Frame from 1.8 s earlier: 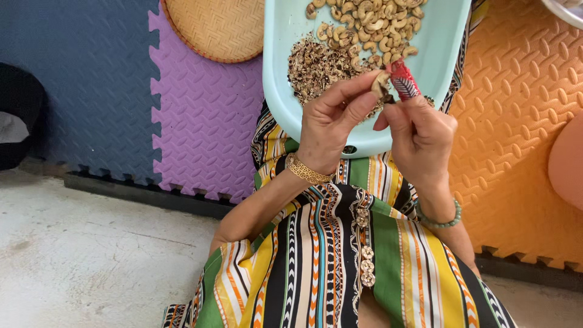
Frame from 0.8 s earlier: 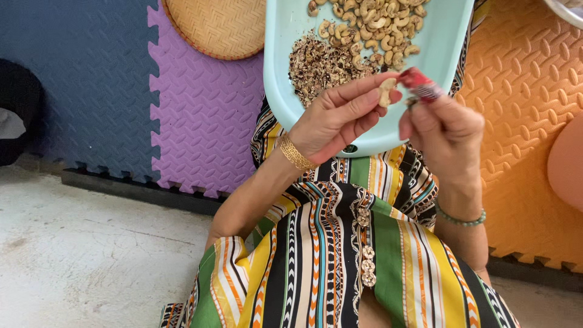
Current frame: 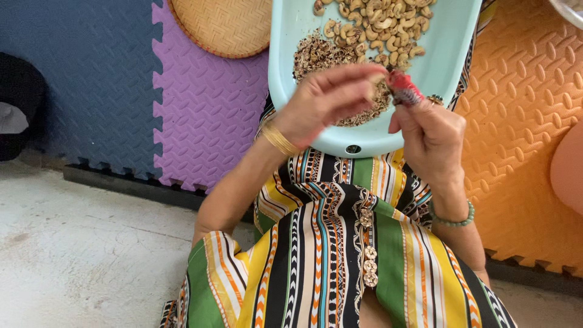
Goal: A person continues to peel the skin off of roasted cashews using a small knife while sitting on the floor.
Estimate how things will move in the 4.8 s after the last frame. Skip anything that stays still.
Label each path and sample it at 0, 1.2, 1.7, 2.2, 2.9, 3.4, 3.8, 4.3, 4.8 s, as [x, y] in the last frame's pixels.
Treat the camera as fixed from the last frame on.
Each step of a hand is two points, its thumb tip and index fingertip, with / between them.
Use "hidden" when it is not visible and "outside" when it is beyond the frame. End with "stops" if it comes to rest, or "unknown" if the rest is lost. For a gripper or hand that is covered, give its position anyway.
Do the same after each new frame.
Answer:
small black-handled knife: [397, 100] [404, 94] [402, 109] [410, 114] [413, 111] [414, 110] [425, 101] [414, 106] [413, 100]
cashew nut: hidden hidden [391, 84] [403, 92] [402, 94] [402, 96] [411, 88] [405, 86] [400, 87]
left hand: [368, 93]/[380, 71] [343, 7]/[347, 7] [385, 91]/[395, 69] [396, 104]/[416, 72] [395, 104]/[416, 76] [396, 103]/[417, 78] [404, 102]/[420, 69] [402, 102]/[421, 63] [400, 100]/[413, 66]
right hand: [404, 110]/[394, 128] [409, 95]/[403, 111] [409, 116]/[405, 84] [421, 120]/[412, 137] [420, 117]/[413, 130] [418, 118]/[413, 133] [429, 104]/[419, 84] [419, 114]/[417, 133] [417, 106]/[413, 119]

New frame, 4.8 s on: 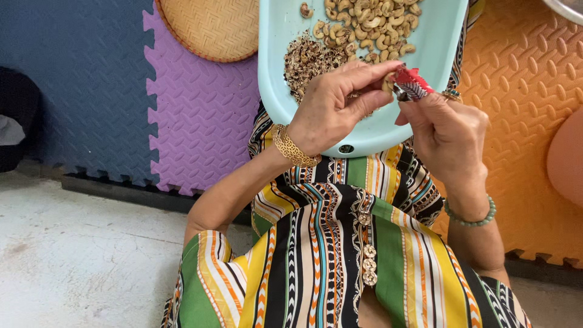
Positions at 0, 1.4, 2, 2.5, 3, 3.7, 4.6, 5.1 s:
small black-handled knife: [403, 96] [402, 103] [401, 93] [403, 88] [418, 99] [405, 94] [421, 101] [407, 114]
cashew nut: [388, 83] [393, 82] [389, 76] [391, 73] [398, 76] [395, 83] [405, 75] [406, 77]
left hand: [389, 96]/[400, 62] [385, 82]/[398, 67] [379, 78]/[391, 60] [382, 81]/[393, 58] [386, 83]/[407, 64] [387, 86]/[400, 66] [388, 82]/[404, 59] [393, 85]/[407, 62]
right hand: [407, 102]/[404, 115] [410, 108]/[398, 109] [411, 100]/[398, 105] [415, 95]/[406, 71] [424, 99]/[430, 62] [415, 101]/[405, 104] [425, 103]/[422, 71] [415, 119]/[414, 83]

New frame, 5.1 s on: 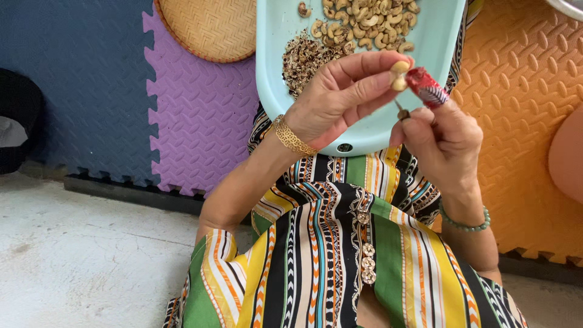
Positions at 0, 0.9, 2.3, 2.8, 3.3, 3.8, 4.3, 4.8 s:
small black-handled knife: [403, 113] [408, 98] [432, 92] [410, 99] [407, 97] [410, 94] [426, 111] [429, 112]
right hand: [410, 117]/[409, 82] [416, 106]/[411, 81] [440, 88]/[423, 73] [415, 105]/[401, 109] [410, 104]/[400, 124] [416, 96]/[408, 83] [431, 95]/[414, 72] [433, 97]/[418, 72]

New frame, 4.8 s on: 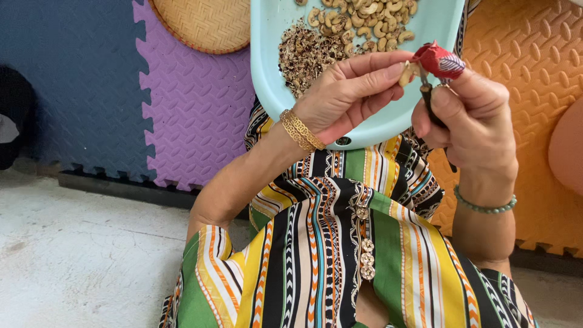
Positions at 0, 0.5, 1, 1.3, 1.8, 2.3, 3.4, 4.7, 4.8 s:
small black-handled knife: [431, 105] [423, 107] [447, 87] [416, 87] [463, 88] [471, 94] [385, 99] [421, 79] [421, 82]
left hand: [392, 76]/[408, 54] [393, 78]/[409, 60] [392, 72]/[409, 46] [403, 83]/[411, 52] [378, 35]/[383, 30] [406, 23]/[408, 23] outside [410, 73]/[419, 46] [412, 76]/[423, 49]
right hand: [436, 89]/[420, 62] [429, 94]/[425, 73] [457, 83]/[448, 53] [421, 88]/[433, 44] [483, 52]/[470, 33] [492, 62]/[476, 47] [371, 105]/[392, 111] [425, 88]/[437, 51] [424, 90]/[438, 55]

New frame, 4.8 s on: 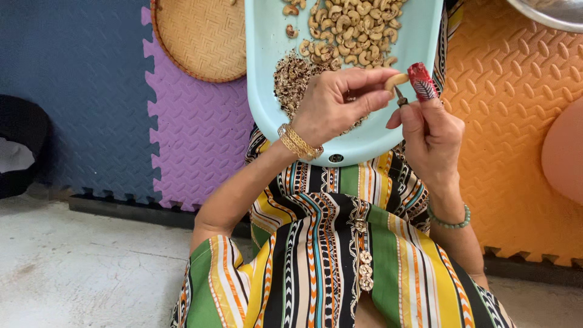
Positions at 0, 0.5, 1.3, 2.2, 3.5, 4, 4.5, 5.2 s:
small black-handled knife: [402, 100] [406, 101] [413, 96] [414, 111] [412, 99] [412, 101] [417, 114] [420, 101]
cashew nut: [394, 81] [399, 88] [401, 92] [410, 88] [399, 83] [401, 81] [407, 77] [392, 86]
left hand: [390, 96]/[398, 72] [395, 103]/[401, 74] [397, 107]/[406, 77] [391, 95]/[407, 77] [386, 84]/[401, 74] [387, 90]/[397, 74] [385, 81]/[399, 69] [385, 96]/[391, 63]
right hand: [406, 107]/[414, 76] [406, 108]/[402, 94] [417, 101]/[406, 99] [422, 120]/[416, 105] [417, 108]/[415, 108] [422, 98]/[410, 90] [425, 117]/[415, 81] [429, 101]/[416, 83]

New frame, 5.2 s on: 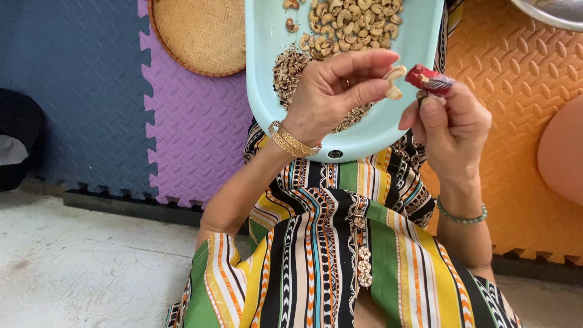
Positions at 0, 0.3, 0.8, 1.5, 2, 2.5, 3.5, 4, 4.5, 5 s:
small black-handled knife: [422, 97] [413, 93] [412, 101] [421, 97] [396, 113] [392, 112] [398, 145] [388, 111] [384, 94] [389, 97]
cashew nut: [394, 81] [394, 77] [395, 78] [376, 64] hidden hidden hidden hidden hidden hidden
cashew nut: hidden hidden hidden hidden hidden hidden hidden [338, 19] [370, 74] [385, 78]
left hand: [387, 91]/[393, 57] [388, 87]/[397, 60] [386, 83]/[394, 60] [376, 68]/[383, 37] [355, 52]/[359, 49] [380, 87]/[383, 80] [345, 56]/[353, 50] [343, 24]/[341, 23] [365, 73]/[372, 62] [377, 89]/[390, 61]
right hand: [431, 97]/[418, 79] [419, 98]/[407, 80] [418, 105]/[412, 74] [430, 87]/[416, 75] [382, 98]/[373, 74] [387, 105]/[375, 84] [424, 77]/[403, 43] [397, 82]/[371, 82] [390, 104]/[389, 73] [398, 101]/[395, 69]

